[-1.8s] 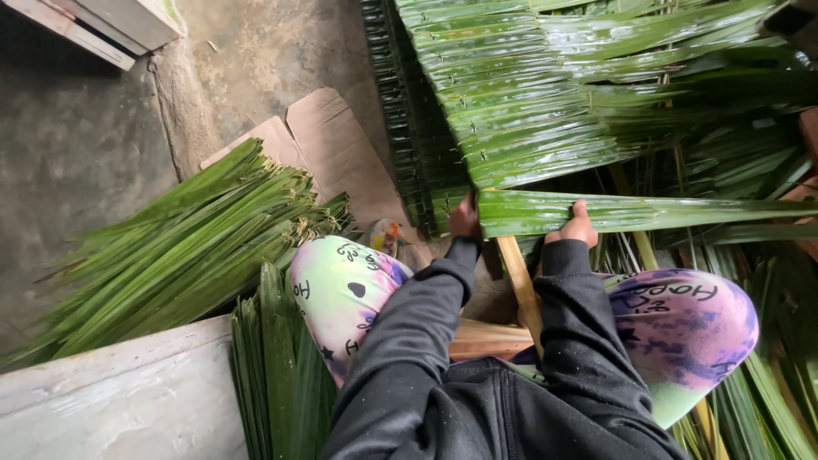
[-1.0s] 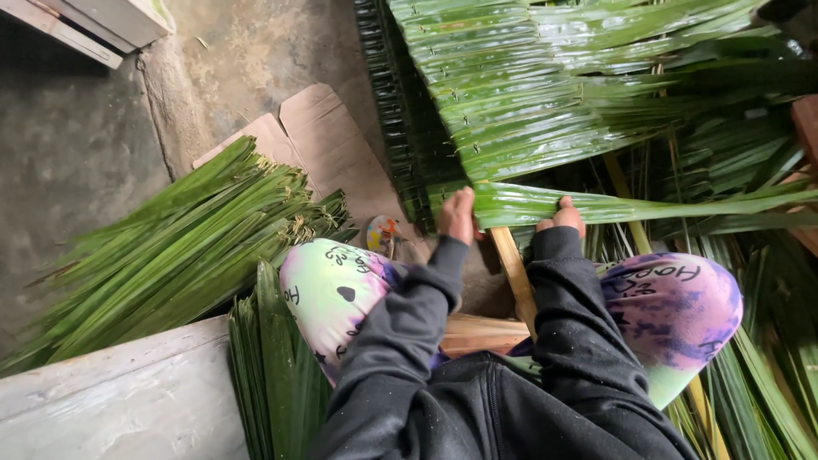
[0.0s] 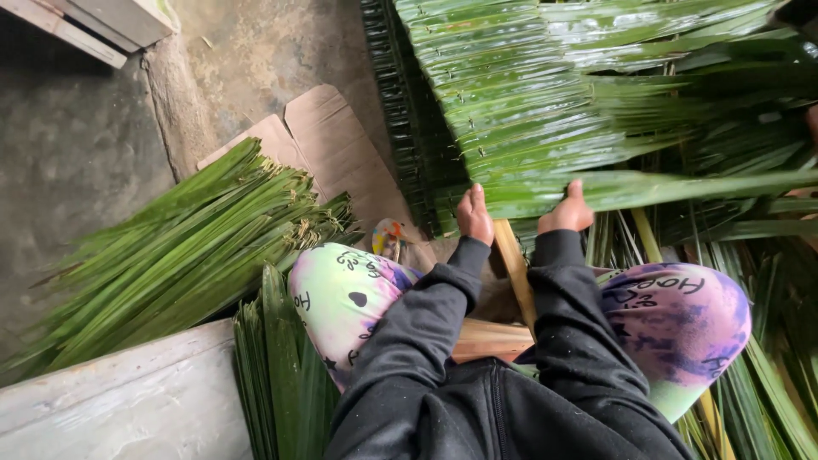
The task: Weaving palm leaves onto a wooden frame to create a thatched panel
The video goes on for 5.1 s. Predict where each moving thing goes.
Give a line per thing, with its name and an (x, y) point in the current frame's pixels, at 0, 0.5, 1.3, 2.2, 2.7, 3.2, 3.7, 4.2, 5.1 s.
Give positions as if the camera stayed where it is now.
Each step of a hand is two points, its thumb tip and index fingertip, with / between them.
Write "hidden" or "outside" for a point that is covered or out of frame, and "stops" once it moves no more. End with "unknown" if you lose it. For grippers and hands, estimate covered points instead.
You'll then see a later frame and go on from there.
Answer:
long green palm leaf: (611, 190) (611, 180) (620, 169) (612, 162) (613, 163) (599, 157) (597, 151) (592, 154) (588, 151)
thatched palm panel on wooden slat: (537, 89) (540, 91) (546, 86) (541, 84) (539, 79) (532, 74) (526, 71) stops
short thin binding strip: hidden hidden hidden hidden hidden (501, 147) (473, 135) (473, 159) (475, 166)
left hand: (475, 187)/(484, 193) (490, 174)/(466, 181) (491, 175)/(478, 175) (457, 157)/(457, 171) (491, 176)/(477, 178) (494, 177)/(502, 167) (470, 94)/(466, 103) (466, 155)/(469, 150) (476, 166)/(478, 167)
right hand: (577, 179)/(581, 201) (576, 169)/(578, 188) (542, 158)/(553, 170) (535, 155)/(550, 172) (523, 148)/(526, 168) (509, 153)/(522, 170) (501, 156)/(515, 169) stops

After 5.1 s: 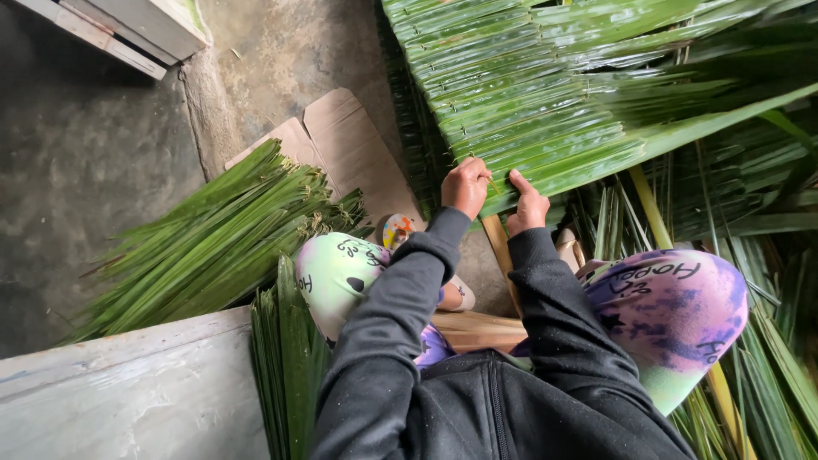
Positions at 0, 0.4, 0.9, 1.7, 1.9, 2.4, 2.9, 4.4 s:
left hand: (485, 176)/(486, 177) (483, 175)/(483, 175) (455, 192)/(458, 189) (492, 225)/(487, 215) (486, 241)/(481, 249) (477, 235)/(477, 220) (475, 218)/(475, 210) (476, 207)/(482, 201)

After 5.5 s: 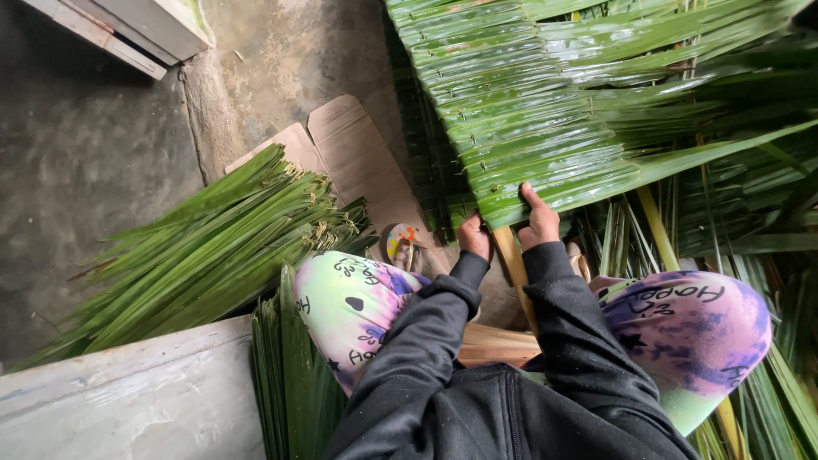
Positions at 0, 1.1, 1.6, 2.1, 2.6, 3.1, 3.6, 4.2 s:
long green palm leaf: (611, 181) (613, 179) (612, 174) (610, 170) (611, 170) (618, 175) (640, 176) (637, 188)
thatched palm panel on wooden slat: (538, 97) (541, 96) (540, 91) (541, 90) (539, 89) (541, 89) (555, 76) (544, 84)
left hand: (486, 216)/(495, 209) (484, 209)/(490, 203) (507, 197)/(501, 195) (553, 205)/(539, 184) (546, 219)/(549, 207) (349, 174)/(337, 161) (377, 204)/(369, 197) (386, 217)/(379, 212)
right hand: (521, 177)/(524, 190) (522, 177)/(527, 191) (522, 175)/(531, 187) (523, 183)/(524, 199) (518, 166)/(520, 183) (525, 166)/(525, 183) (570, 198)/(586, 195) (750, 317)/(762, 312)

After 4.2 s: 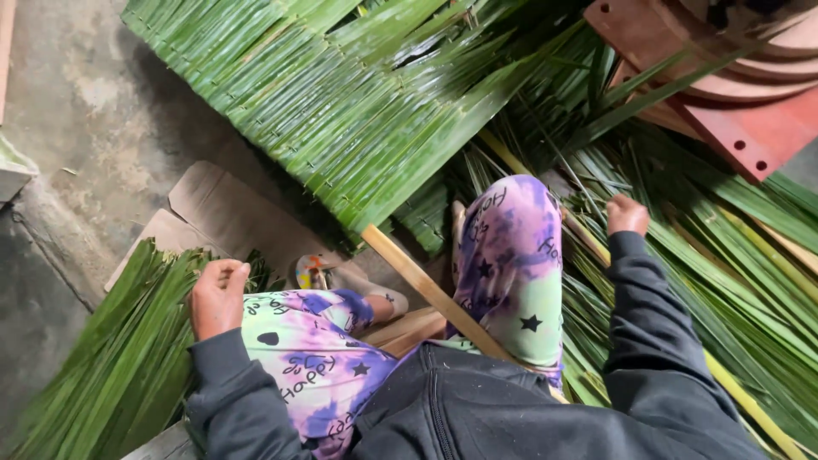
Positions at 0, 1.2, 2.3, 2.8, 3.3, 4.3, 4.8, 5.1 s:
long thin binding strip: hidden (610, 123) (342, 220) (333, 223) (313, 227) (317, 39) (266, 173) (210, 187)
left hand: (247, 265)/(238, 264) (289, 245)/(289, 250) (257, 240)/(266, 229) (250, 251)/(257, 245) (266, 243)/(266, 261) (488, 285)/(503, 234) (240, 157)/(253, 156) (207, 165)/(209, 161)
right hand: (606, 200)/(613, 191) (648, 195)/(633, 182) (595, 256)/(574, 245) (609, 254)/(589, 251) (615, 262)/(592, 256) (348, 78)/(338, 80) (384, 201)/(374, 246) (450, 247)/(433, 271)

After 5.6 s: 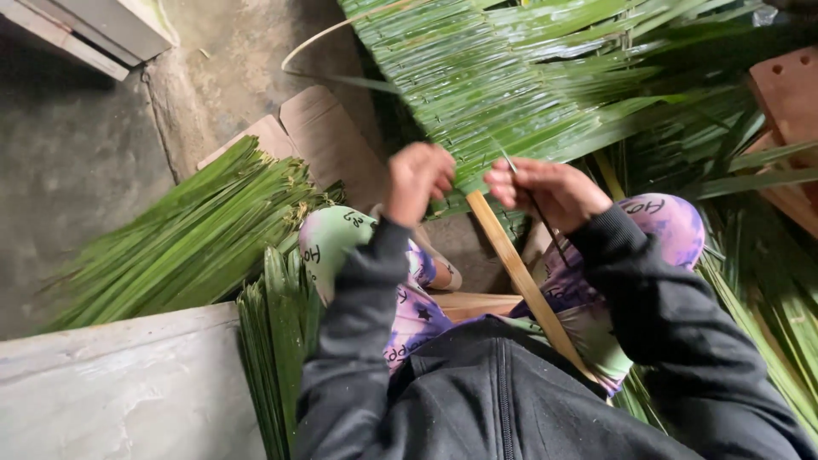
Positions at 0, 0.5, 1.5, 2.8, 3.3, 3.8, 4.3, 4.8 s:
long green palm leaf: (575, 138) (575, 138) (575, 138) (565, 149) (560, 149) (561, 144) (557, 142) (563, 138)
thatched palm panel on wooden slat: (501, 68) (501, 68) (501, 68) (485, 76) (485, 80) (488, 76) (483, 74) (486, 68)
long thin binding strip: (428, 105) (479, 54) (461, 70) (316, 93) (327, 79) (405, 54) (401, 58) (440, 52)
left hand: (446, 154)/(451, 163) (529, 266)/(538, 259) (508, 266)/(505, 272) (446, 191)/(443, 183) (436, 165)/(436, 163) (456, 156)/(454, 158) (457, 164)/(453, 165) (462, 157)/(458, 158)
right hand: (519, 179)/(497, 164) (478, 95)/(464, 78) (470, 115)/(451, 98) (476, 147)/(477, 166) (471, 163)/(482, 176) (470, 161)/(482, 173) stops

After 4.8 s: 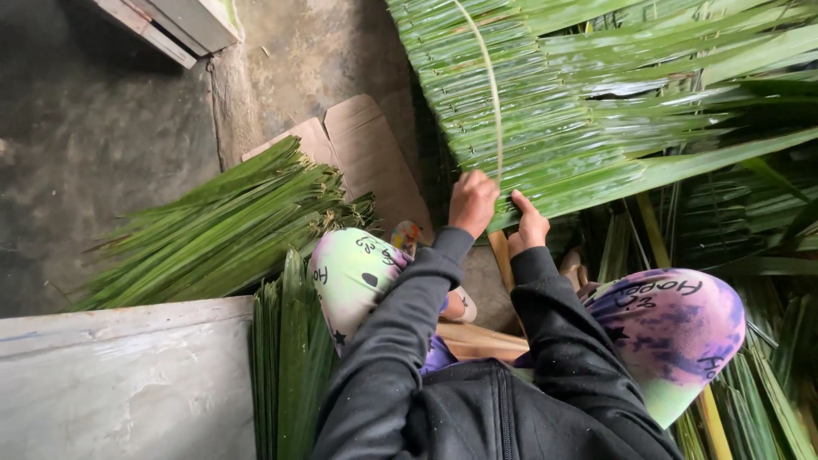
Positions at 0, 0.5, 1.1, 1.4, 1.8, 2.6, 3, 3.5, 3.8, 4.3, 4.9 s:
long thin binding strip: (492, 79) (468, 78) (510, 81) (522, 72) (534, 75) (533, 86) (537, 83) (536, 84) (535, 86) (537, 84) (535, 73)
left hand: (499, 188)/(494, 187) (485, 211)/(493, 203) (474, 269)/(468, 246) (467, 243)/(468, 239) (466, 230)/(471, 234) (468, 225)/(472, 229) (468, 224)/(472, 227) (472, 223)/(473, 227) (474, 220)/(481, 228) (473, 221)/(476, 228) (503, 203)/(500, 196)

